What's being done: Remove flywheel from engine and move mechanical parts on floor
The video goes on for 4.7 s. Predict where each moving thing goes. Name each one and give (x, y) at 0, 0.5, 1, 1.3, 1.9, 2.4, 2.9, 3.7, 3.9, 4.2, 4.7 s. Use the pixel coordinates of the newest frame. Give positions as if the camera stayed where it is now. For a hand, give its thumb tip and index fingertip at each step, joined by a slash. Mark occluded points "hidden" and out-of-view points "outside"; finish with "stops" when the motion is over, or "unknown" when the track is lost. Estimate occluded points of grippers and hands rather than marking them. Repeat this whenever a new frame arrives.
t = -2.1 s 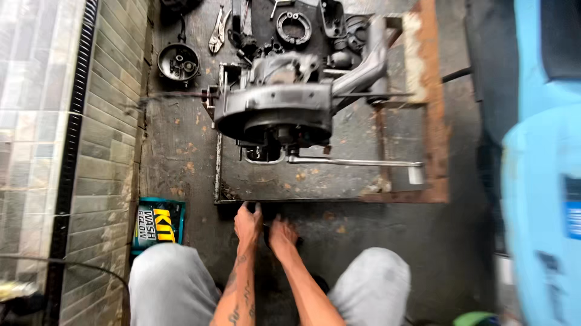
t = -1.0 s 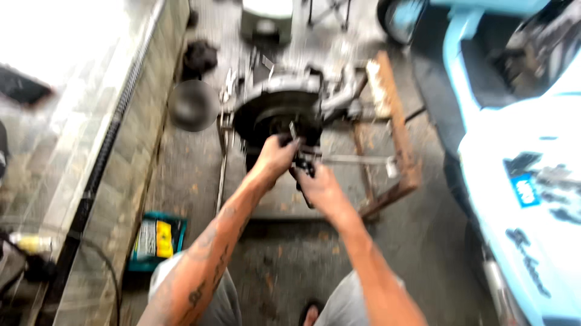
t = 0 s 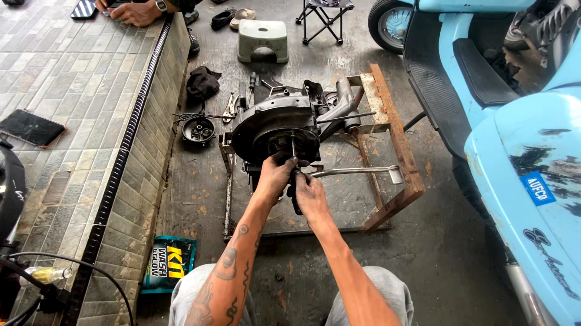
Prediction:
screwdriver with black and teal handle: (295, 173) (301, 166) (299, 170) (299, 170) (288, 173) (257, 166) (258, 163) (256, 165) (257, 166) (259, 166) (264, 150)
left hand: (300, 157)/(301, 155) (301, 157)/(300, 160) (302, 152)/(301, 159) (304, 155)/(305, 161) (289, 159)/(290, 166) (269, 151)/(270, 159) (274, 149)/(271, 158) (270, 154)/(268, 161) (268, 156)/(267, 161) (269, 157)/(267, 162) (271, 149)/(273, 144)
right hand: (294, 174)/(287, 189) (297, 175)/(301, 174) (298, 188)/(301, 186) (292, 187)/(306, 184) (280, 190)/(287, 191) (291, 142)/(300, 143) (291, 136)/(299, 138) stops

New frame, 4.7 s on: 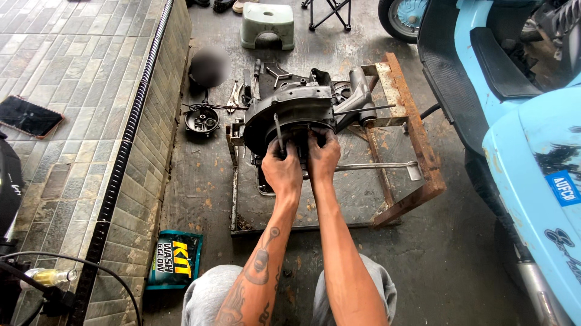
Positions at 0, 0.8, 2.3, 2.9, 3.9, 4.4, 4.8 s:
screwdriver with black and teal handle: (281, 145) (296, 142) (302, 142) (302, 143) (297, 143) (282, 145) (283, 145)
left hand: (289, 144)/(290, 139) (303, 149)/(306, 142) (307, 148)/(306, 133) (309, 149)/(307, 136) (306, 149)/(305, 134) (290, 151)/(289, 138) (290, 152)/(291, 140)
right hand: (310, 131)/(312, 130) (310, 142)/(308, 130) (311, 142)/(309, 128) (312, 144)/(307, 131) (313, 149)/(309, 132) (306, 134)/(312, 135) (305, 133)/(313, 135)

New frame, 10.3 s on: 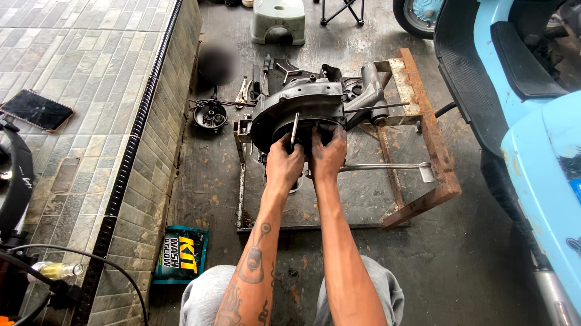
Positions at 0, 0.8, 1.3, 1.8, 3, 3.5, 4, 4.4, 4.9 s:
screwdriver with black and teal handle: (293, 139) (293, 140) (293, 140) (292, 141) (286, 139) (269, 147) (275, 152) stops
round black stator plate with coils and wire: (305, 137) (305, 137) (305, 137) (305, 137) (309, 141) (307, 143) (309, 145) (306, 149) (306, 150)
left hand: (300, 146)/(304, 141) (300, 146)/(302, 140) (299, 146)/(302, 141) (296, 146)/(299, 138) (289, 146)/(292, 136) (277, 148)/(277, 145) (288, 143)/(284, 143) (291, 141)/(290, 141) (284, 142)/(282, 144)
right hand: (315, 128)/(325, 130) (315, 129)/(325, 131) (314, 131)/(324, 131) (318, 131)/(327, 132) (328, 128)/(327, 132) (347, 146)/(340, 152) (336, 158)/(328, 156) (326, 142)/(323, 157) (319, 141)/(315, 158)

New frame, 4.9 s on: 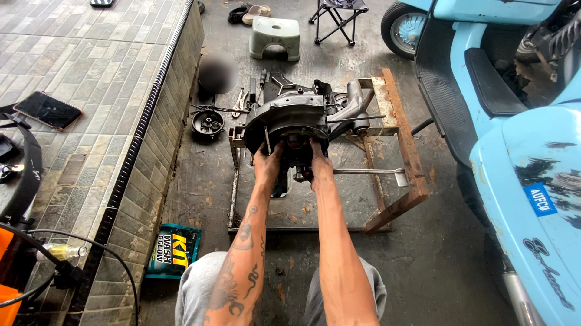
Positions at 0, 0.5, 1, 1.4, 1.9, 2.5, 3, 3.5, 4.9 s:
screwdriver with black and teal handle: (269, 148) (271, 150) (273, 154) (276, 166) (285, 186) (276, 199) (257, 204) (283, 199) (301, 240)
round black stator plate with coils and wire: (296, 147) (295, 149) (296, 159) (296, 176) (303, 201) (298, 215) (284, 217) (308, 219) (306, 260)
left hand: (277, 141)/(275, 143) (277, 150)/(273, 148) (283, 153)/(277, 147) (287, 165)/(281, 160) (291, 189)/(289, 183) (291, 203)/(285, 195) (275, 204)/(268, 199) (302, 204)/(294, 196) (308, 241)/(303, 232)
right hand: (307, 139)/(304, 155) (310, 143)/(303, 158) (309, 156)/(304, 175) (309, 174)/(304, 193) (317, 204)/(308, 216) (316, 218)/(306, 236) (303, 206)/(300, 210) (300, 237)/(313, 225) (299, 266)/(306, 270)

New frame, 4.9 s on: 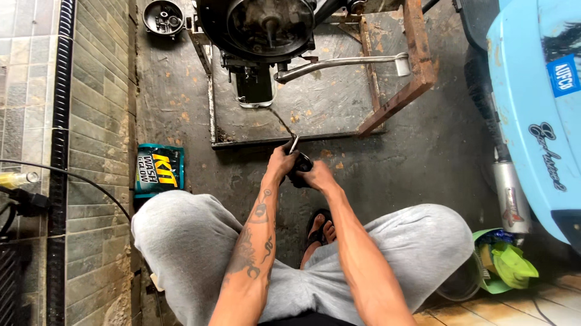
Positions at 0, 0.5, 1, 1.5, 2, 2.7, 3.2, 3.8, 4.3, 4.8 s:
screwdriver with black and teal handle: (292, 149) (282, 162) (286, 171) (279, 179) (265, 173) (248, 185) (244, 182) (243, 187) stops
round black stator plate with coils and wire: (299, 168) (304, 160) stops
left hand: (299, 150)/(293, 141) (284, 165)/(283, 159) (295, 172)/(288, 168) (289, 174)/(288, 175) (265, 170)/(269, 170) (256, 190)/(250, 191) (258, 188)/(242, 182) (264, 186)/(267, 186) (263, 184)/(266, 184) (264, 167)/(265, 175)
right hand: (291, 175)/(298, 178) (306, 160)/(309, 166) (308, 162)/(312, 166) (314, 158)/(328, 156) (305, 158)/(300, 155) (276, 182)/(277, 178) (279, 182)/(281, 178) (270, 183)/(275, 175) (272, 177)/(274, 177) (269, 176)/(274, 174)

